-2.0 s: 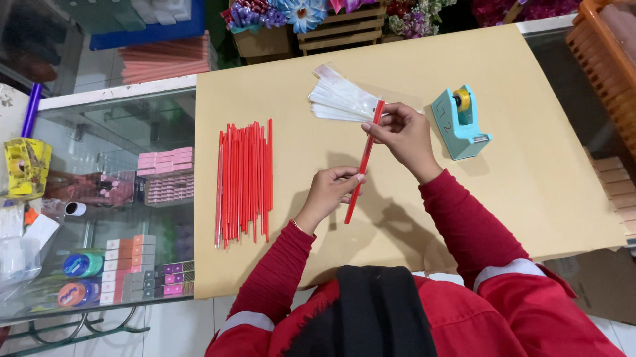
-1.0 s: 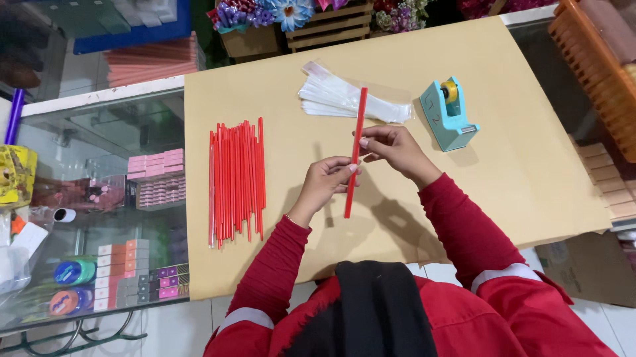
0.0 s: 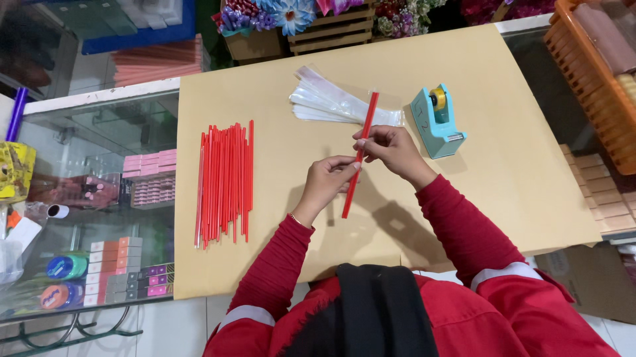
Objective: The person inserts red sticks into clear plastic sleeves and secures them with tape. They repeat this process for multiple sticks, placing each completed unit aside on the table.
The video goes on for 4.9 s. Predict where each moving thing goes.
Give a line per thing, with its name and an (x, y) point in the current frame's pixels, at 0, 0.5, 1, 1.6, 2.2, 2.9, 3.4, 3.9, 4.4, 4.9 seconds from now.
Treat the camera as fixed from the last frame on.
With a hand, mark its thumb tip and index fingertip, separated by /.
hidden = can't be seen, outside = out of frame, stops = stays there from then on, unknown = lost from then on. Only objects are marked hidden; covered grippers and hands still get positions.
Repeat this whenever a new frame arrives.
red sticks in clear plastic sleeve: (360, 155) (360, 155) (361, 153) (360, 154) (358, 159) (357, 158) (358, 159) (359, 160) (370, 163) (381, 164)
left hand: (359, 166)/(359, 161) (354, 167)/(356, 162) (355, 164)/(356, 158) (354, 163)/(355, 159) (352, 162)/(353, 164) (356, 168)/(356, 163) (356, 169)/(355, 164) (359, 168)/(358, 163) (371, 170)/(369, 165) (381, 172)/(379, 166)
right hand: (357, 143)/(355, 139) (357, 146)/(354, 140) (357, 143)/(357, 139) (356, 144)/(357, 139) (357, 147)/(356, 140) (354, 146)/(353, 142) (355, 144)/(352, 140) (358, 142)/(358, 138) (466, 129)/(467, 126) (458, 130)/(456, 132)

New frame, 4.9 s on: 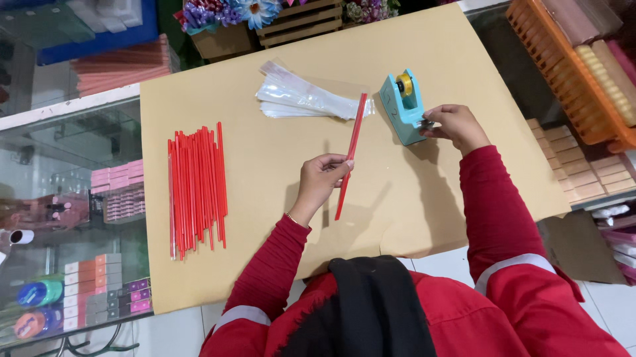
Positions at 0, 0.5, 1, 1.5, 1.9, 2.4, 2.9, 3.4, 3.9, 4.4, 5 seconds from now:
red sticks in clear plastic sleeve: (351, 157) (354, 152) (348, 141) (342, 140) (343, 139) (343, 140) (342, 140) (343, 147) (345, 155) stops
left hand: (351, 165)/(349, 159) (354, 161)/(352, 156) (348, 154)/(345, 148) (343, 153)/(340, 147) (344, 152)/(341, 147) (344, 153)/(341, 146) (341, 154)/(339, 147) (347, 163)/(343, 152) (349, 164)/(346, 155) (348, 161)/(348, 155) (351, 171)/(343, 156)
right hand: (425, 115)/(424, 117) (431, 132)/(430, 134) (388, 139)/(387, 138) (357, 137)/(365, 110) (351, 135)/(362, 118) (346, 138)/(358, 123) (339, 144)/(342, 133) (338, 156)/(340, 143) (339, 128)/(339, 138) (348, 164)/(344, 143) (349, 129)/(350, 123)

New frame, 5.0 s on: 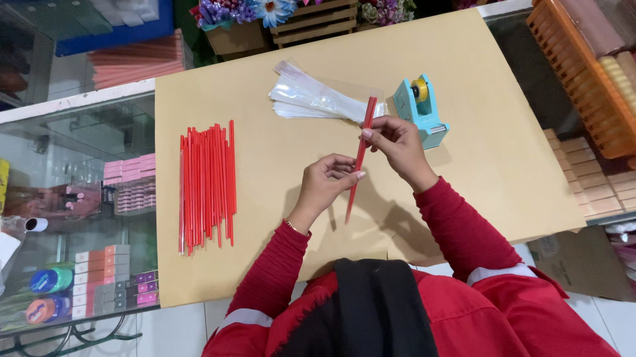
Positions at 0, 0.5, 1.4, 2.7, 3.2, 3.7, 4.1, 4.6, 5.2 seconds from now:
red sticks in clear plastic sleeve: (360, 159) (349, 176) (351, 188) (348, 189) (354, 187) stops
left hand: (361, 175)/(354, 159) (354, 150)/(353, 143) (359, 158)/(358, 151) (355, 156)/(356, 151) (358, 159)/(357, 153) (359, 157)/(359, 151) (359, 159)/(358, 154) stops
right hand: (362, 132)/(362, 127) (347, 162)/(349, 154) (356, 136)/(354, 131) (357, 138)/(352, 119) (359, 139)/(358, 123) (357, 136)/(356, 124) (360, 132)/(360, 124) (445, 124)/(448, 122) (440, 123)/(441, 127)

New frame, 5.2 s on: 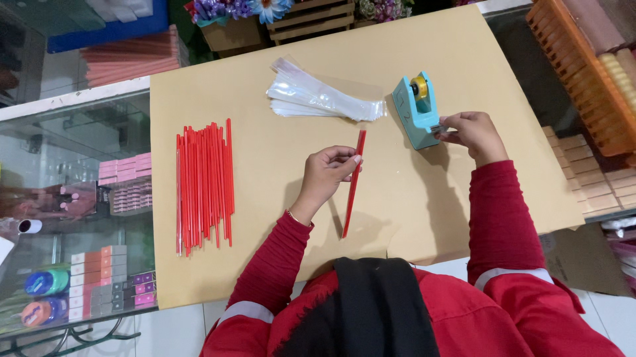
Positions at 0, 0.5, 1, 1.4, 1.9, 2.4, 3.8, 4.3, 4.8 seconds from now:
red sticks in clear plastic sleeve: (354, 183) (356, 178) (355, 175) (354, 174) (352, 172) (347, 172) (354, 189) (352, 183) (355, 178)
left hand: (359, 160)/(358, 154) (358, 154)/(355, 148) (355, 151)/(352, 146) (354, 151)/(351, 145) (353, 151)/(351, 145) (347, 150)/(347, 143) (363, 167)/(360, 149) (357, 163)/(348, 137) (357, 178)/(355, 159)
right hand: (440, 120)/(441, 124) (424, 150)/(424, 151) (366, 140)/(367, 119) (362, 134)/(373, 118) (357, 133)/(369, 120) (346, 140)/(350, 133) (358, 128)/(353, 132) (351, 144)/(348, 139) (362, 132)/(354, 136)

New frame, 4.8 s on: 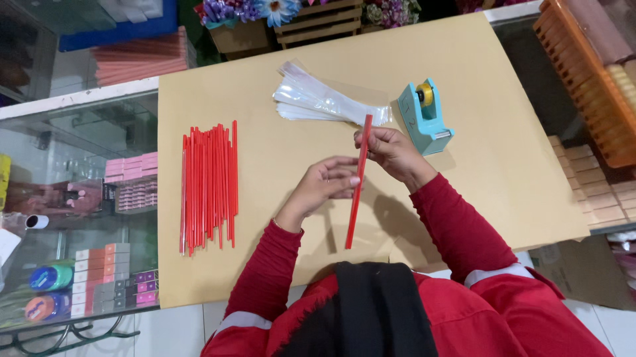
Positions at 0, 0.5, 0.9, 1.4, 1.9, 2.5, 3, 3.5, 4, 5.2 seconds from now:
red sticks in clear plastic sleeve: (359, 181) (330, 145) (323, 150) (317, 141) (315, 140) (306, 138) (302, 120) (305, 114) (312, 108) (314, 107)
left hand: (360, 181)/(359, 162) (338, 153)/(331, 139) (305, 133)/(307, 136) (336, 151)/(333, 143) (335, 150)/(333, 144) (319, 143)/(316, 137) (346, 156)/(342, 150) (341, 152)/(336, 148) (343, 153)/(337, 149) (345, 156)/(341, 150)
right hand: (367, 135)/(358, 139) (349, 175)/(345, 166) (349, 188)/(345, 173) (352, 170)/(355, 156) (355, 162)/(354, 160) (359, 167)/(360, 159) (356, 163)/(358, 158) (358, 165)/(352, 159) (354, 175)/(354, 163) (353, 173)/(353, 164)

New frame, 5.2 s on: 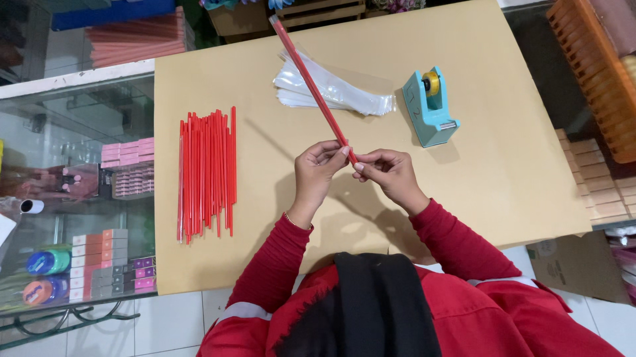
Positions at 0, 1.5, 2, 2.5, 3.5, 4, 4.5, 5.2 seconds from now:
red sticks in clear plastic sleeve: (317, 97) (338, 97) (346, 92) (344, 94) (354, 97) (345, 94) (358, 104) (312, 94)
left hand: (347, 148)/(343, 142) (356, 156)/(352, 148) (364, 158)/(360, 149) (360, 158)/(357, 150) (365, 163)/(363, 155) (359, 161)/(356, 153) (369, 171)/(367, 163) (345, 147)/(340, 141)
right hand: (355, 166)/(355, 157) (451, 136)/(449, 138) (380, 138)/(380, 139) (358, 130)/(359, 130) (355, 123)/(364, 112) (348, 136)/(359, 112) (365, 125)/(352, 138) (353, 166)/(357, 147)

